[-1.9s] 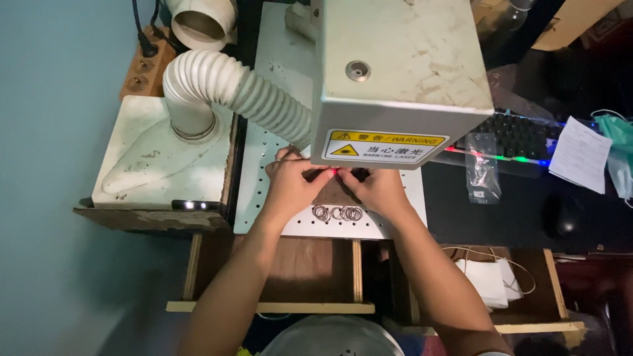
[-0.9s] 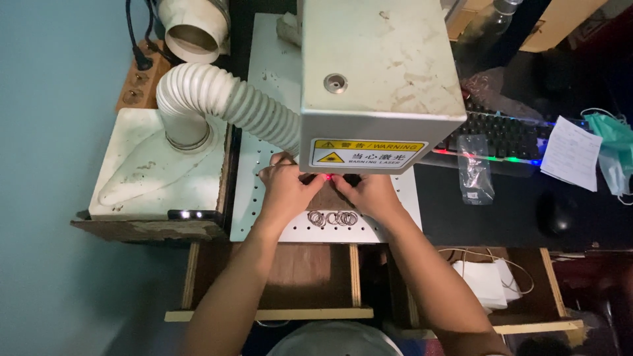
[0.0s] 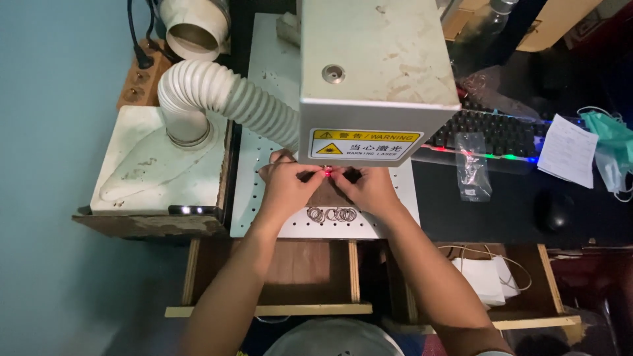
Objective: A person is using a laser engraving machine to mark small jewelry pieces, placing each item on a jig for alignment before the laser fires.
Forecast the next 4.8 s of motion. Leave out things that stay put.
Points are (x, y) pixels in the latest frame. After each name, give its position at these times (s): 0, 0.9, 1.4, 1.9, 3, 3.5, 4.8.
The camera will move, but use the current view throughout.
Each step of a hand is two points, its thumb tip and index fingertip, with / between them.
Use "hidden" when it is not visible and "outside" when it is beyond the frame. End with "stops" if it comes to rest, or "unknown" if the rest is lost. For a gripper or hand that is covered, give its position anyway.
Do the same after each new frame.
left hand: (321, 175)/(320, 173) (322, 173)/(319, 173) (322, 176)/(318, 168) (300, 210)/(285, 174) (300, 212)/(288, 179) (302, 212)/(289, 177) (304, 219)/(284, 174)
right hand: (333, 174)/(332, 168) (334, 175)/(331, 167) (338, 174)/(338, 169) (361, 210)/(365, 179) (362, 211)/(366, 180) (364, 212)/(367, 181) (367, 205)/(372, 176)

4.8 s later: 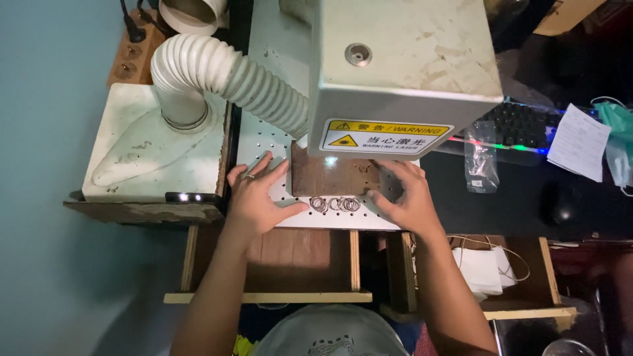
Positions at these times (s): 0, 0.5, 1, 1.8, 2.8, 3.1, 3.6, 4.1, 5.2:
small metal ring: hidden hidden hidden hidden hidden (338, 204) (333, 161) stops
left hand: (306, 208)/(286, 161) (307, 209)/(286, 162) (306, 209)/(284, 161) (304, 200)/(287, 164) (299, 198)/(290, 168) (298, 197)/(290, 166) (317, 181)/(310, 165) (325, 163)/(322, 159) (326, 163)/(324, 160)
right hand: (372, 195)/(378, 164) (377, 180)/(382, 160) (338, 162)/(337, 159) (341, 207)/(342, 206) (338, 214)/(341, 211) (343, 208)/(342, 208) (340, 164)/(340, 161) (339, 162)/(338, 158) (337, 161)/(338, 157)

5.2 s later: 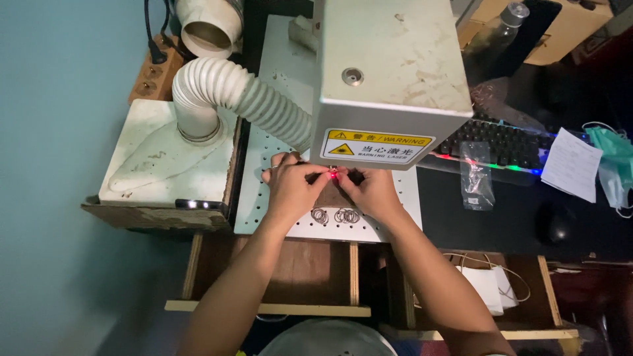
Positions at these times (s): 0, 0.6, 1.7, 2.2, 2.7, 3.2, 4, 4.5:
left hand: (327, 176)/(325, 174) (324, 182)/(320, 169) (306, 208)/(295, 175) (305, 208)/(294, 173) (305, 209)/(294, 175) (305, 208)/(295, 174) (305, 211)/(287, 168) (306, 212)/(287, 170)
right hand: (337, 174)/(338, 171) (344, 174)/(348, 174) (365, 215)/(374, 186) (362, 215)/(373, 187) (362, 216)/(372, 189) (361, 217)/(373, 189) (367, 213)/(380, 188) (380, 198)/(389, 185)

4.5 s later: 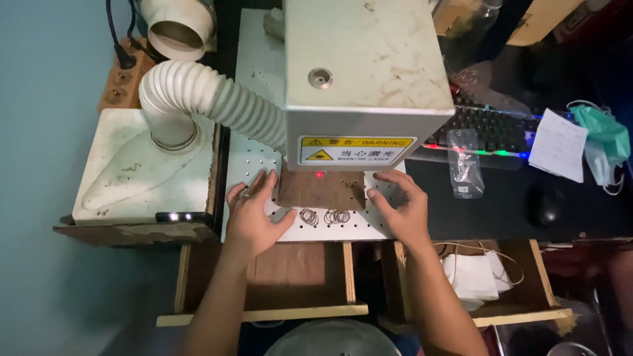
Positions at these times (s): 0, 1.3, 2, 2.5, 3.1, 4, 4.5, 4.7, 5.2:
small metal ring: hidden (328, 215) (334, 217) (325, 218) (319, 171) stops
left hand: (295, 213)/(272, 171) (293, 208)/(284, 178) (317, 231)/(310, 212) (317, 217)/(325, 212) (311, 177)/(311, 169) (308, 173)/(306, 170) (308, 175)/(306, 173) (296, 187)/(291, 172) (295, 209)/(280, 171)
right hand: (369, 192)/(377, 178) (334, 229)/(329, 218) (341, 219)/(334, 216) (325, 221)/(328, 222) (327, 175)/(324, 169) (327, 171)/(327, 169) (323, 173)/(327, 170) (351, 183)/(357, 172) (351, 209)/(358, 177)

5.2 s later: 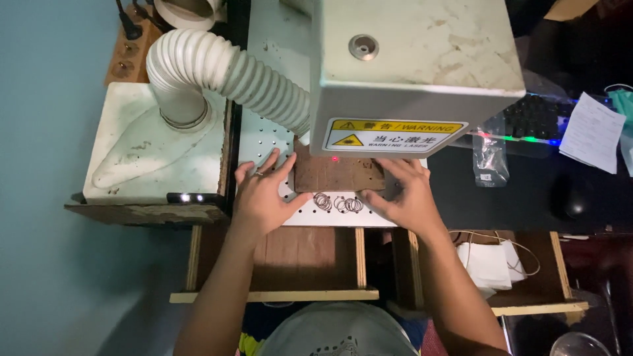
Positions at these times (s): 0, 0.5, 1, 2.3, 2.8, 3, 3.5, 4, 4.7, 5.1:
left hand: (309, 195)/(294, 155) (309, 197)/(294, 156) (309, 198)/(293, 157) (307, 203)/(290, 156) (306, 201)/(289, 157) (304, 199)/(288, 157) (307, 198)/(289, 157) (306, 195)/(289, 156) (296, 192)/(287, 165) (293, 191)/(287, 167)
right hand: (367, 197)/(376, 163) (367, 199)/(377, 166) (367, 199)/(379, 163) (368, 201)/(381, 164) (376, 168)/(382, 146) (344, 156)/(348, 134) (358, 146)/(359, 134) (355, 204)/(362, 206) (342, 210)/(341, 205) (343, 206)/(339, 204)

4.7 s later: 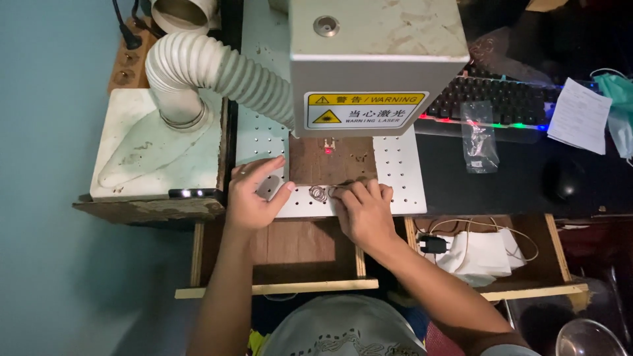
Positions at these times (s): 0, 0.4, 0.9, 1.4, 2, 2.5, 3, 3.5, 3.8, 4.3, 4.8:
small metal ring: (334, 192) (334, 191) (344, 188) (331, 165) (328, 150) stops
left hand: (292, 184)/(281, 157) (289, 183)/(282, 159) (335, 199)/(335, 183) (327, 171)/(325, 168) (321, 152)/(320, 150) (321, 152)/(319, 150) (321, 152)/(318, 149) (304, 190)/(286, 150) (303, 188)/(288, 151) stops
right hand: (338, 200)/(336, 196) (338, 196)/(335, 194) (356, 186)/(350, 188) (336, 165)/(336, 161) (339, 153)/(338, 150) (339, 154)/(339, 151) (339, 153)/(337, 149) (358, 189)/(368, 151) stops

